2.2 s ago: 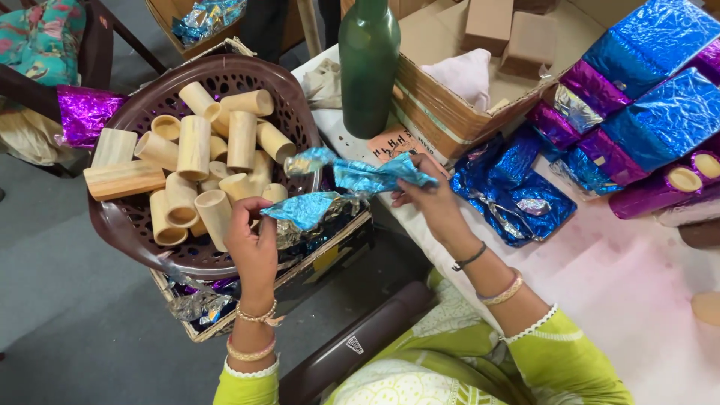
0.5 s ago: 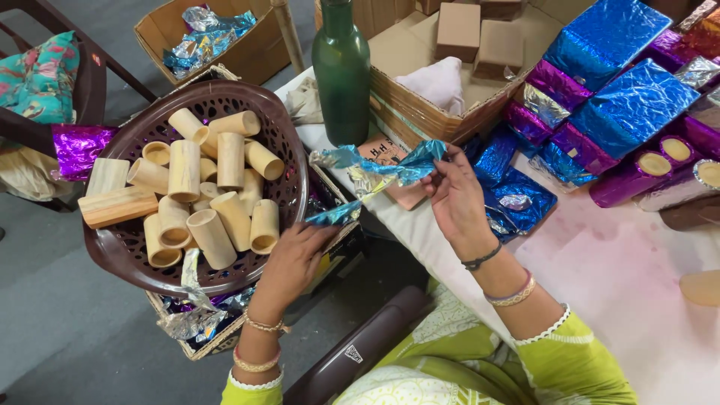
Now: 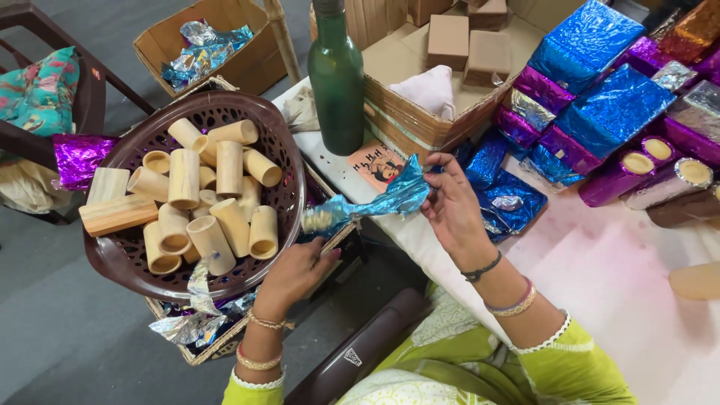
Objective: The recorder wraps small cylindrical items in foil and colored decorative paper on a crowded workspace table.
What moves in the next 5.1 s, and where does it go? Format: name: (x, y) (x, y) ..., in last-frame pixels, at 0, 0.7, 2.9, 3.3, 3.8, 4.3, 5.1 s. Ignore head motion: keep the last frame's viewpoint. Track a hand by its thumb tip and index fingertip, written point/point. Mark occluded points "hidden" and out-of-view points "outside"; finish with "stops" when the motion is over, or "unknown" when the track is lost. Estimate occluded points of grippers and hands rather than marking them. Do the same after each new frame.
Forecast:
blue and silver foil sheet: (385, 199) (413, 156) (595, 269) (620, 316) (636, 290) (628, 302) (627, 304)
blue and silver foil scrap: (326, 228) (332, 200) hidden hidden hidden hidden hidden
left hand: (337, 254)/(318, 256) (325, 237)/(310, 246) (401, 221)/(397, 192) (687, 309)/(702, 276) (660, 252)/(656, 248) (666, 264)/(692, 257) (609, 321)/(646, 282)
right hand: (429, 177)/(431, 164) (475, 165)/(474, 153) (664, 301)/(659, 307) (668, 305)/(678, 317) (651, 308)/(683, 296) (663, 304)/(682, 292) (641, 316)/(651, 308)

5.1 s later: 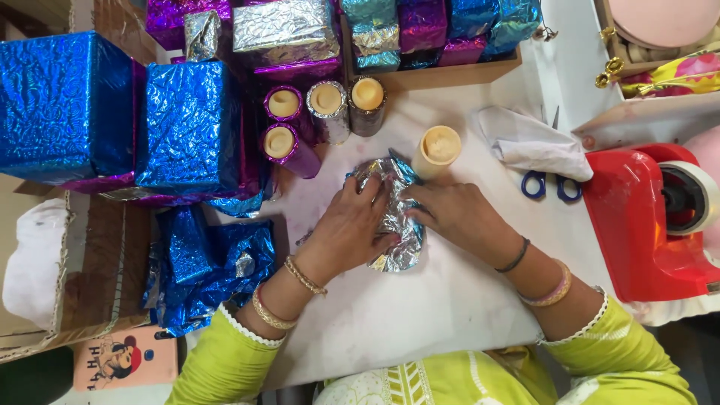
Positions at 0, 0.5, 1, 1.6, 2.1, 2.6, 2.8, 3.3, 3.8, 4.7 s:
blue and silver foil sheet: (394, 214) (398, 211) (393, 205) (395, 210) (391, 207) (391, 210) (393, 211) (389, 197) (395, 201) (383, 206)
left hand: (398, 241)/(388, 180) (397, 241)/(383, 188) (402, 238)/(375, 195) (390, 239)/(362, 209) (384, 244)/(364, 204) (356, 258)/(359, 207) (362, 230)/(364, 211) (371, 260)/(390, 202) (368, 261)/(391, 197) (336, 229)/(339, 224)
right hand: (409, 214)/(410, 198) (427, 206)/(441, 203) (403, 235)/(409, 218) (429, 237)/(417, 181) (410, 244)/(416, 224) (432, 253)/(435, 230) (432, 252)/(433, 231) (402, 248)/(409, 230) (396, 250)/(379, 239) (401, 255)/(380, 247)

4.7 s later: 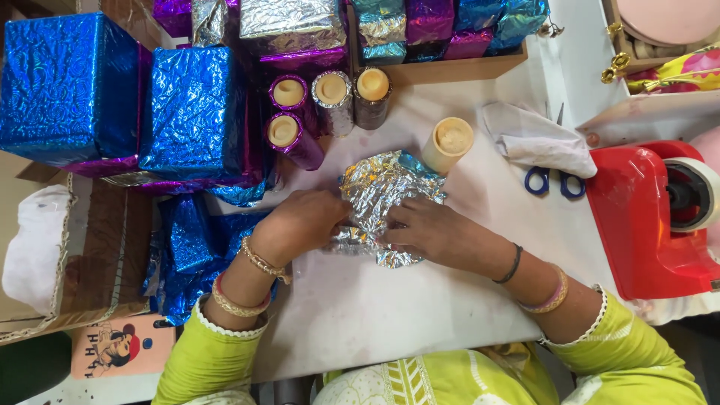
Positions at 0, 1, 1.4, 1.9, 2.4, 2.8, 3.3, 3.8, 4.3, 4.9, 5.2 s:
blue and silver foil sheet: (382, 202) (379, 201) (382, 199) (398, 197) (404, 210) (412, 222) (407, 226) (376, 226) (372, 218) (381, 224) (422, 303)
wooden cylinder cup: (448, 144) (448, 144) (448, 144) (448, 144) (448, 144) (448, 144) (448, 144) (448, 144) (448, 144) (448, 144) (450, 127)
left hand: (335, 225)/(338, 219) (332, 205)/(334, 190) (326, 202)/(328, 192) (365, 208)/(371, 192) (399, 247)/(395, 228) (407, 263)/(425, 222) (406, 259)/(426, 217) (407, 256)/(422, 206) (407, 251)/(421, 209) (409, 251)/(423, 209) (421, 222)/(419, 192)
right hand: (400, 252)/(379, 243) (392, 250)/(386, 231) (394, 251)/(386, 235) (396, 254)/(386, 240) (414, 206)/(416, 184) (418, 193)/(418, 180) (421, 185)/(423, 179) (407, 186)/(405, 166) (406, 181)/(398, 141) (425, 155)/(428, 144) (424, 136)/(456, 78)

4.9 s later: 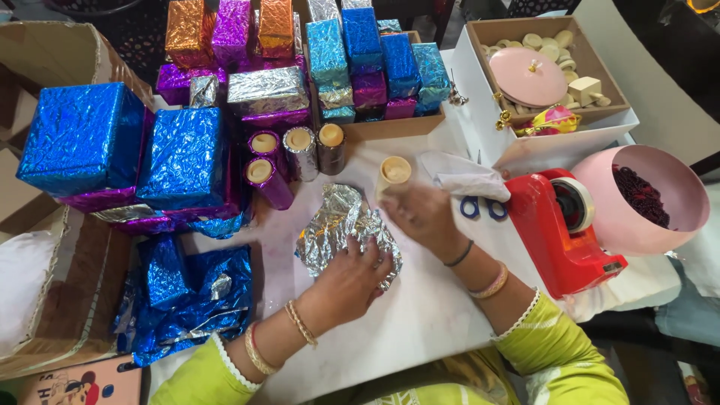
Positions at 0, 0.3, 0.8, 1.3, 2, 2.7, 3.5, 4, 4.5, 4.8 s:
blue and silver foil sheet: (341, 231) (367, 264) (369, 294) stops
wooden cylinder cup: (394, 178) (394, 177) (366, 206) (369, 210) (354, 220) (351, 224) (347, 190) (354, 209) (348, 199) (356, 204)
white wiping cloth: (466, 178) (466, 178) (466, 178) (432, 150) (357, 203) (353, 209) (346, 210) (377, 234) (445, 165) (448, 170)
left hand: (377, 293)/(386, 253) (384, 261)/(380, 236) (379, 231)/(363, 192) (380, 232)/(363, 197) (371, 235)/(367, 200) (376, 241)/(368, 204) (346, 214)/(354, 195) (364, 226)/(349, 182) (357, 213)/(346, 182) (367, 218)/(357, 186)
right hand: (382, 206)/(383, 196) (380, 192)/(398, 147) (378, 206)/(372, 162) (424, 154)/(426, 145) (359, 230)/(350, 210) (357, 239)/(347, 220) (345, 240)/(330, 212) (375, 203)/(358, 195) (413, 163)/(424, 154) (372, 212)/(366, 176)

